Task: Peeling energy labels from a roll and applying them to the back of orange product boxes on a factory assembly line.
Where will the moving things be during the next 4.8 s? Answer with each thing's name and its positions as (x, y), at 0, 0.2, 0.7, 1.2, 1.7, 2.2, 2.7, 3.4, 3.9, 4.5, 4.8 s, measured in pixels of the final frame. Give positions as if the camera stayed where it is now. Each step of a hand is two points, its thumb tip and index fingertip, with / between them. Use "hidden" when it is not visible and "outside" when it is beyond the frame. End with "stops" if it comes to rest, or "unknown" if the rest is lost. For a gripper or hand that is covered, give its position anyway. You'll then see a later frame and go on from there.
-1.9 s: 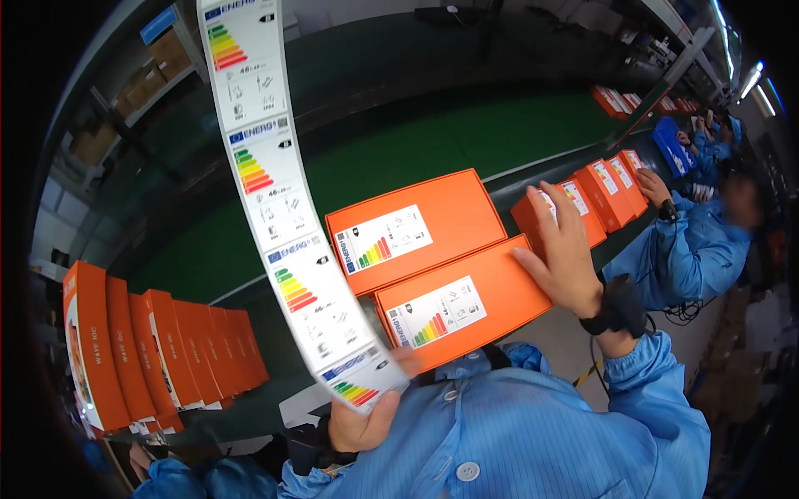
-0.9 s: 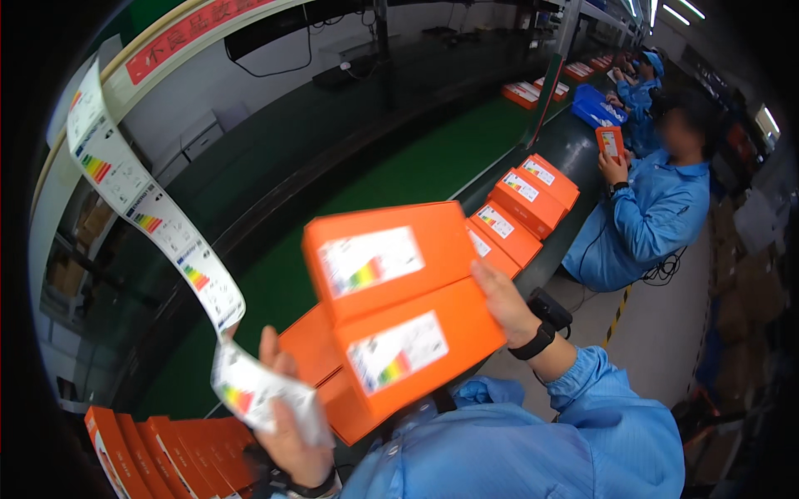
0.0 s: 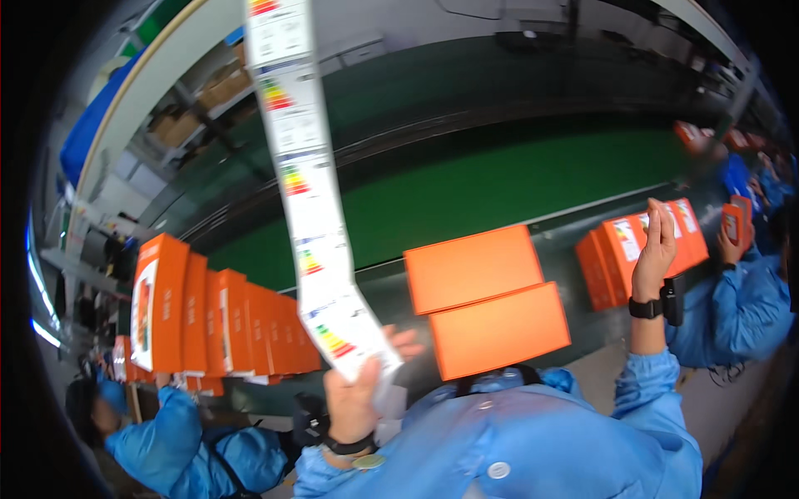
strip of energy labels: (315, 237) (332, 243) (324, 270) (299, 273) (371, 234) (390, 233) (395, 230) (367, 238) (334, 269) (309, 240) (310, 159)
energy label sticker: hidden hidden (363, 393) (425, 276) (430, 277) (429, 275) (426, 283) (439, 276) stops
energy label sticker: hidden hidden hidden hidden hidden hidden hidden (393, 301) (376, 354) (355, 360) (389, 363)
left hand: (372, 358)/(381, 325) (388, 377)/(396, 344) (351, 355)/(387, 323) (304, 292)/(325, 282) (373, 309)/(395, 304) (387, 314)/(405, 309) (393, 311)/(409, 306) (389, 321)/(402, 316) (339, 335)/(371, 289) (346, 358)/(367, 313) (367, 324)/(386, 297)
right hand: (650, 214)/(647, 201) (436, 346)/(418, 289) (409, 372)/(379, 358) (459, 246)/(441, 223) (425, 271)/(392, 234) (425, 271)/(391, 239) (428, 277)/(421, 271) (424, 296)/(390, 248) (397, 349)/(377, 319) (377, 366)/(361, 339) (400, 354)/(388, 323)

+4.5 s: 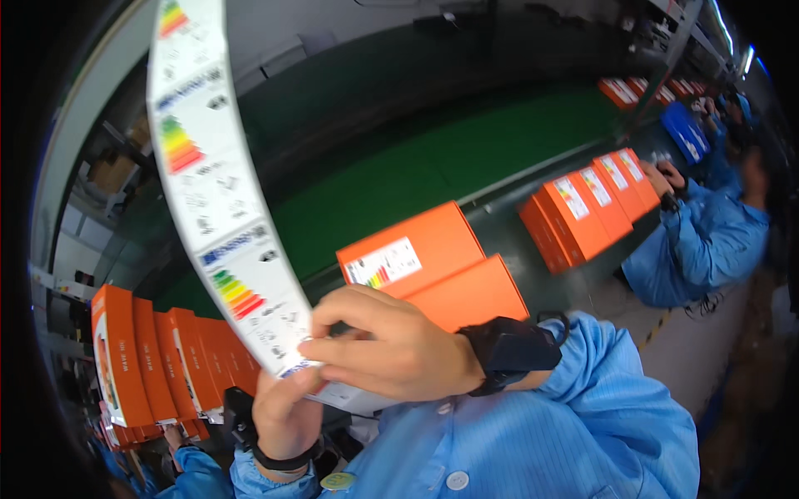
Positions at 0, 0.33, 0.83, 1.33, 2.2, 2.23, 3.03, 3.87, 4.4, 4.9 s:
strip of energy labels: (237, 256) (245, 175) (264, 212) (303, 307) (301, 350) (295, 348) (337, 353) (383, 336) (380, 332) (345, 341)
orange product box: (412, 253) (412, 253) (412, 253) (412, 253) (412, 253) (412, 253) (412, 253) (412, 253) (412, 253) (499, 226)
energy label sticker: (383, 266) (383, 266) (383, 266) (383, 266) (383, 266) (383, 266) (383, 266) (383, 266) (383, 266) (488, 217)
energy label sticker: (306, 374) (345, 369) (401, 353) (445, 338) (432, 331) (433, 332) (441, 346) (440, 348) (442, 344) (438, 341)
left hand: (296, 374)/(312, 323) (313, 335)/(329, 303) (338, 364)/(351, 344) (313, 362)/(319, 366) (298, 348)/(293, 333) (301, 345)/(290, 335) (348, 367)/(345, 347) (412, 359)/(400, 350) (408, 349)/(397, 337) (375, 363)/(370, 351)
right hand: (329, 377)/(304, 352) (350, 361)/(329, 330) (377, 397)/(356, 394) (444, 318)/(398, 294) (411, 314)/(365, 287) (414, 315)/(369, 287) (425, 329)/(377, 297) (423, 329)/(375, 295) (456, 323)/(419, 278) (517, 260)/(517, 213)

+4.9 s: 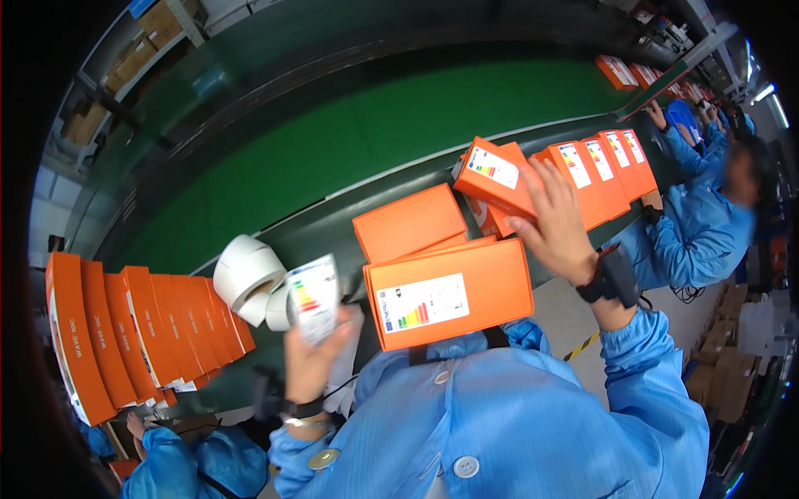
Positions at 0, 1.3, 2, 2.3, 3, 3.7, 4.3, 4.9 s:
strip of energy labels: (313, 297) hidden hidden hidden (294, 345) stops
orange product box: (502, 178) (418, 215) (403, 195) (429, 153) (624, 160) (625, 154) stops
orange product box: (452, 294) (451, 273) (418, 224) (449, 195) (642, 152) (644, 144) stops
two stacked orange boxes: (493, 217) (493, 217) (493, 217) (493, 217) (493, 217) (493, 195) (510, 178) (401, 190)
energy label sticker: (493, 167) (403, 210) hidden hidden hidden hidden hidden hidden
energy label sticker: (422, 303) (416, 294) (388, 235) (416, 205) (642, 130) stops
left hand: (349, 327)/(343, 312) (396, 345)/(384, 267) (357, 237)/(346, 223) (343, 198)/(360, 191) (340, 323)/(347, 304) (382, 302)/(360, 279) (391, 296)/(366, 274) (298, 228)/(326, 211)
right hand: (516, 219)/(524, 168) (466, 197)/(471, 150) (456, 207)/(447, 198) (493, 194)/(487, 149) (666, 168)/(651, 169) (480, 210)/(504, 161) (507, 185)/(532, 135) (410, 244)/(379, 254)

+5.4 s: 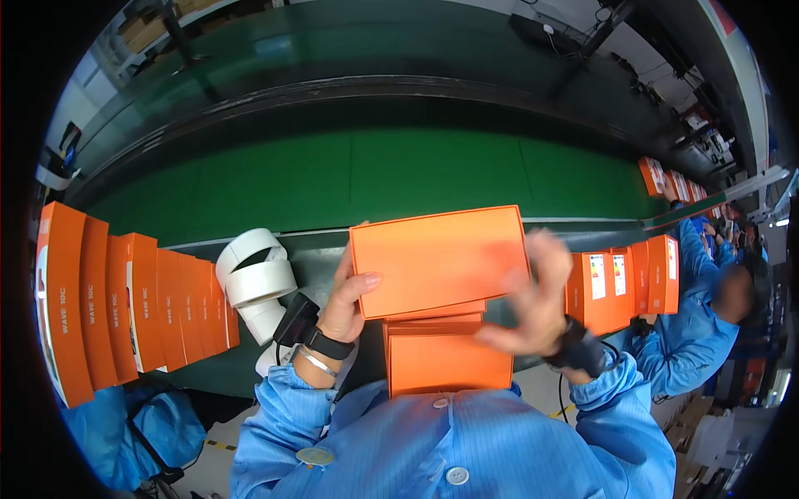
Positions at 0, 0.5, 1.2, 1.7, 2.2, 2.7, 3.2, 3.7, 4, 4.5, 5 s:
strip of energy labels: (275, 358) (275, 358) (275, 358) (292, 342) (332, 443) (418, 381) (479, 30) (495, 106) (465, 99) (287, 273) (291, 444)
white label roll: (256, 269) (256, 269) (256, 269) (260, 265) (128, 119) hidden hidden hidden hidden hidden hidden
two stacked orange boxes: (439, 262) (456, 293) (461, 286) stops
orange product box: (449, 362) (452, 359) (461, 349) stops
left hand: (375, 277)/(375, 227) (409, 293)/(394, 256) (390, 290)/(359, 267) (279, 283)/(270, 259) unknown
right hand: (484, 322)/(504, 266) (524, 273)/(491, 267) (532, 256)/(499, 256) (593, 255)/(589, 235) unknown

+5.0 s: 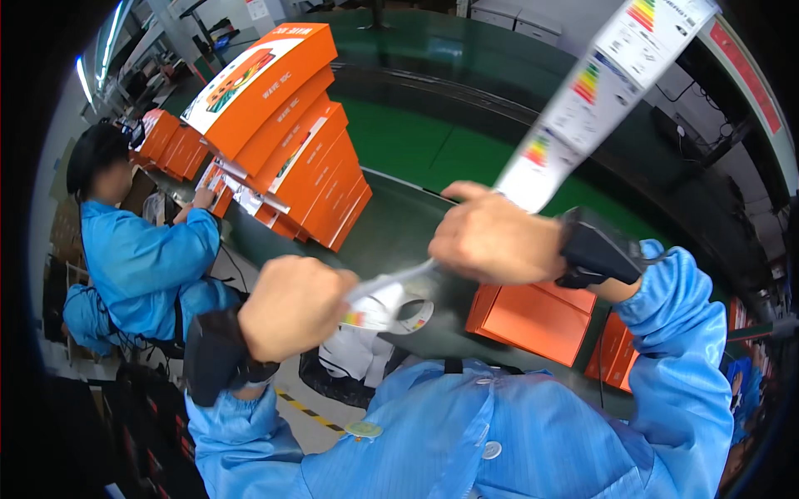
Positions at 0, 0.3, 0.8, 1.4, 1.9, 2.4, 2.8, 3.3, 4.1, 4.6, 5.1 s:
strip of energy labels: (418, 271) (395, 194) (401, 148) (436, 197) (350, 244) (381, 274) (410, 244) (441, 292) (429, 247) (470, 243) (474, 252)
energy label sticker: hidden hidden hidden hidden hidden hidden (389, 312) (437, 332) (501, 276) (539, 254) (533, 252)
left hand: (340, 304)/(333, 299) (309, 346)/(308, 347) (349, 279)/(312, 170) (383, 407)/(393, 386) (328, 357)/(335, 352) (370, 235)/(394, 229) (396, 320)/(407, 324) (439, 347)/(453, 322) (412, 242)/(434, 252) (476, 282)/(485, 276) (482, 288)/(493, 285)
right hand: (464, 265)/(461, 258) (537, 87)/(534, 81) (450, 40)/(430, 21) outside (523, 65)/(508, 48) (395, 306)/(398, 303) (454, 217)/(463, 188) (451, 332)/(445, 311) (515, 300)/(520, 280) (534, 252)/(525, 209) (528, 252)/(519, 206)

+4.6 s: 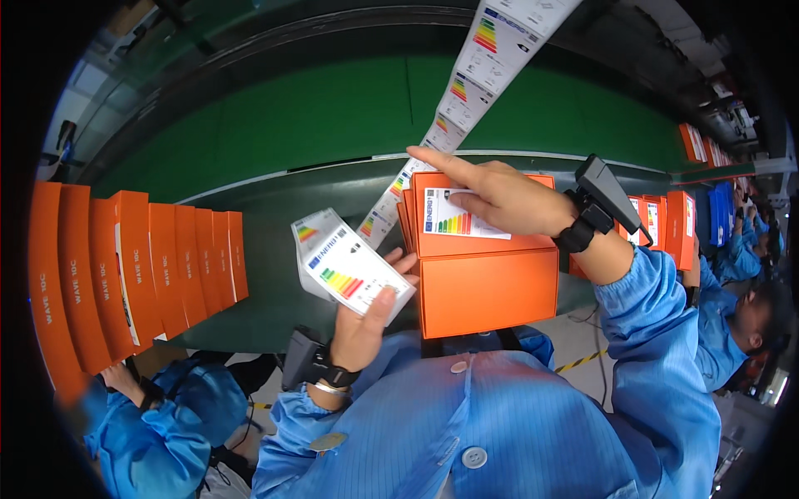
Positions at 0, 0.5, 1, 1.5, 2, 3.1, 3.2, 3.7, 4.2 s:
strip of energy labels: (353, 268) (371, 271) (372, 269) (374, 266) (381, 293) (302, 305) (343, 320) (378, 329) (377, 330)
energy label sticker: (358, 274) (374, 275) (374, 272) (377, 268) (387, 299) (492, 307) (477, 311) (463, 297) (461, 295)
left hand: (395, 292)/(405, 265) (408, 286)/(421, 266) (405, 284)/(417, 262) (408, 282)/(420, 266) (403, 314)/(407, 294) (312, 323)/(338, 288) (363, 349)/(377, 309) (404, 355)/(412, 326) (401, 354)/(410, 327)
right hand: (455, 200)/(417, 148) (448, 201)/(407, 147) (448, 204)/(404, 153) (432, 203)/(432, 152) (400, 302)/(374, 254) (498, 287)/(471, 256) (474, 287)/(437, 253) (451, 278)/(404, 237) (453, 275)/(399, 243)

